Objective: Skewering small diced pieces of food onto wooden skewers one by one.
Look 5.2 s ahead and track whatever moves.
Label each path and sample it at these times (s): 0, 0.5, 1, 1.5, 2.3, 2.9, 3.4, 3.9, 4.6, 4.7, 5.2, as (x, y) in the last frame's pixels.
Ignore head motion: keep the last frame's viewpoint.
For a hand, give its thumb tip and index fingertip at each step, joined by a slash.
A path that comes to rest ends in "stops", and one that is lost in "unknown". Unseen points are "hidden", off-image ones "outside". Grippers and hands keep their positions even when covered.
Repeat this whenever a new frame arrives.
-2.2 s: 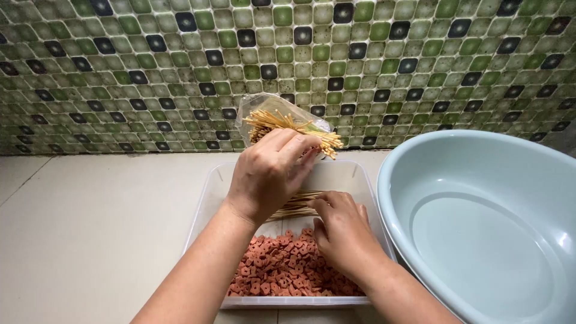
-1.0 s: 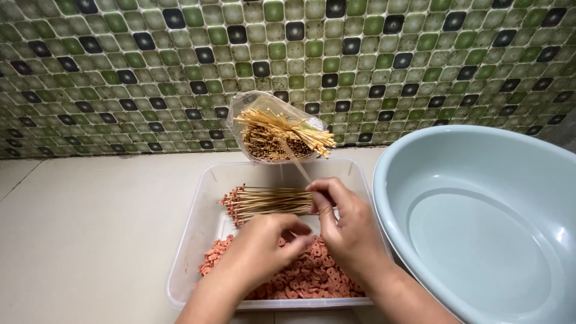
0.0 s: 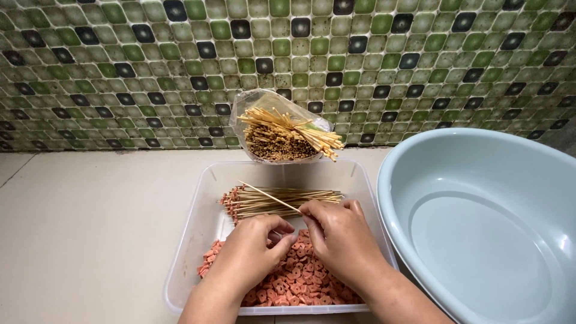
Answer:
wooden skewer: (275, 199) (278, 196) (281, 196) (282, 197) (282, 207) (282, 209) (279, 208) (274, 210) (279, 212) (279, 212) (281, 208)
left hand: (289, 242)/(289, 237) (302, 245)/(288, 227) (266, 246)/(290, 217) (275, 240)/(281, 267) (278, 245)/(286, 260) (281, 257)/(289, 271) (308, 272)/(301, 258) (311, 293)/(299, 277) (302, 285)/(296, 281) (304, 289)/(302, 281) (270, 206)/(266, 195)
right hand: (310, 221)/(301, 217) (308, 222)/(301, 212) (310, 222)/(305, 214) (311, 221)/(303, 217) (315, 227)/(306, 225) (311, 229)/(303, 225) stops

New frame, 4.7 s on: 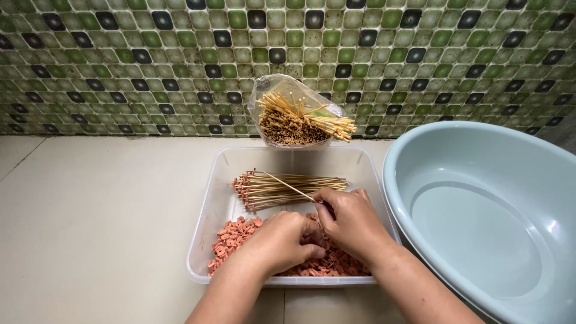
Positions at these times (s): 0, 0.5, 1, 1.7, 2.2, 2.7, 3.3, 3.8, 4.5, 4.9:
left hand: (314, 257)/(312, 250) (281, 184)/(277, 174) (267, 171)/(263, 166) (264, 181)/(267, 176) (274, 184)/(270, 172) (281, 195)/(288, 191) (281, 206)/(285, 188) (346, 121)/(338, 101) (338, 132)/(341, 119) (342, 235)/(354, 226)
right hand: (321, 208)/(315, 203) (324, 205)/(308, 194) (329, 213)/(309, 195) (328, 215)/(309, 199) (334, 214)/(311, 199) (338, 205)/(323, 203) (339, 215)/(329, 194) (334, 215)/(326, 194) (331, 208)/(317, 191) (320, 209)/(314, 185)

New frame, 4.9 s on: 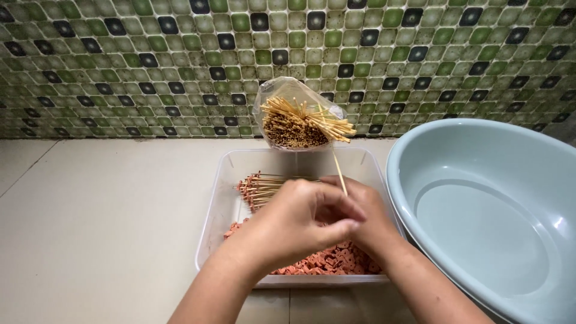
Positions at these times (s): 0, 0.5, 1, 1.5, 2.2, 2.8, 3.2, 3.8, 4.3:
wooden skewer: (340, 176) (333, 179) (305, 164) (303, 164) (294, 174) (291, 184) (299, 189) (293, 185) (293, 188)
left hand: (348, 232)/(359, 223) (331, 249)/(330, 246) (338, 276)/(339, 265) (336, 273)/(341, 263) (285, 175)/(281, 168) (267, 176)/(262, 163) (281, 185)/(286, 179) (277, 174)/(277, 170) (268, 175)/(270, 173)
right hand: (325, 207)/(319, 184) (332, 194)/(331, 174) (335, 193)/(332, 183) (331, 195)/(328, 187) (327, 201)/(308, 181) (332, 211)/(315, 196) stops

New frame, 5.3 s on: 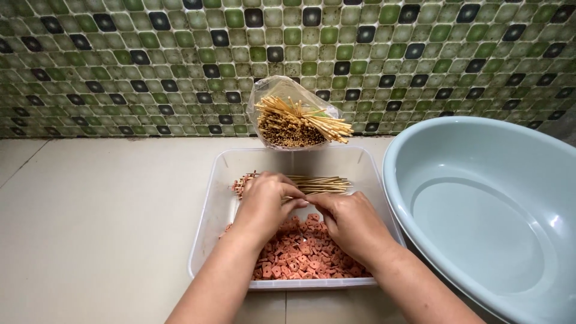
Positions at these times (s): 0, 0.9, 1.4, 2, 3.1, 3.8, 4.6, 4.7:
wooden skewer: hidden hidden hidden (301, 167) (288, 183) (291, 179) (286, 183) (286, 183)
left hand: (301, 203)/(302, 198) (327, 134)/(315, 124) (334, 110)/(336, 103) (329, 264)/(335, 260) (314, 263)/(315, 254) (310, 269)/(307, 261) (258, 171)/(248, 162) (260, 172)/(248, 164)
right hand: (325, 213)/(309, 199) (322, 216)/(310, 199) (317, 207)/(307, 195) (321, 200)/(312, 200) (322, 207)/(313, 203) (325, 205)/(313, 190) (328, 213)/(305, 191) (329, 213)/(307, 192)

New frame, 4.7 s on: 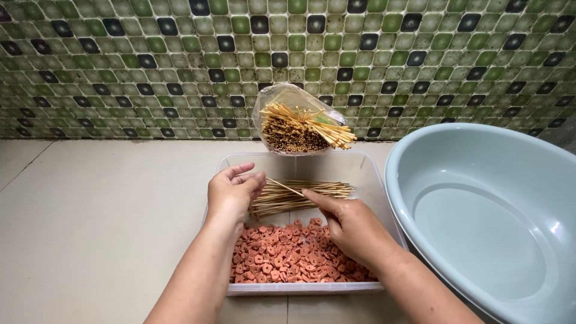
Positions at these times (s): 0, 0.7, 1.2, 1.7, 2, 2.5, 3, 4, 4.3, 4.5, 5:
wooden skewer: (288, 188) (292, 193) (307, 207) hidden hidden hidden hidden hidden hidden hidden hidden
wooden skewer: hidden hidden hidden hidden hidden hidden (323, 129) (297, 175) (297, 176) (297, 177) (302, 178)
left hand: (262, 176)/(250, 168) (269, 189)/(271, 181) (295, 209)/(297, 206) (310, 161)/(303, 168) (333, 137)/(329, 133) (334, 151)/(337, 140) (344, 154)/(346, 142) (328, 283)/(334, 273) (328, 282)/(330, 268) (325, 283)/(326, 269) (323, 258)/(328, 251)
right hand: (331, 218)/(308, 196) (332, 218)/(314, 201) (327, 211)/(315, 206) (329, 213)/(317, 207) (328, 217)/(319, 214) (327, 220)/(320, 216) (326, 211)/(315, 201) (318, 206)/(315, 202) (318, 208)/(316, 205) stops

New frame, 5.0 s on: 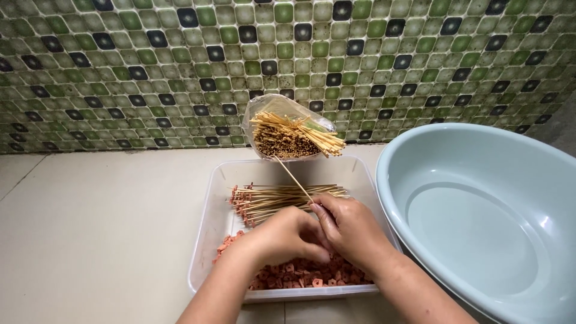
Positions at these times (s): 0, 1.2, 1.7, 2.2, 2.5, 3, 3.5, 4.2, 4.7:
wooden skewer: (296, 182) (285, 197) (303, 213) hidden hidden hidden hidden hidden hidden
wooden skewer: hidden hidden hidden hidden hidden hidden (308, 165) (282, 217) (279, 211)
left hand: (319, 261)/(324, 254) (264, 188)/(263, 182) (288, 212)/(295, 209) (291, 167)/(282, 171) (312, 153)/(313, 143) (302, 125)/(311, 115) (325, 251)/(328, 253) (329, 288)/(312, 272) (318, 269)/(318, 251)
right hand: (317, 211)/(313, 209) (318, 222)/(297, 203) (319, 221)/(307, 213) (328, 206)/(317, 191) (325, 207)/(314, 194) (326, 205)/(314, 194) (322, 201)/(318, 182) (328, 231)/(313, 220) (335, 221)/(306, 215)

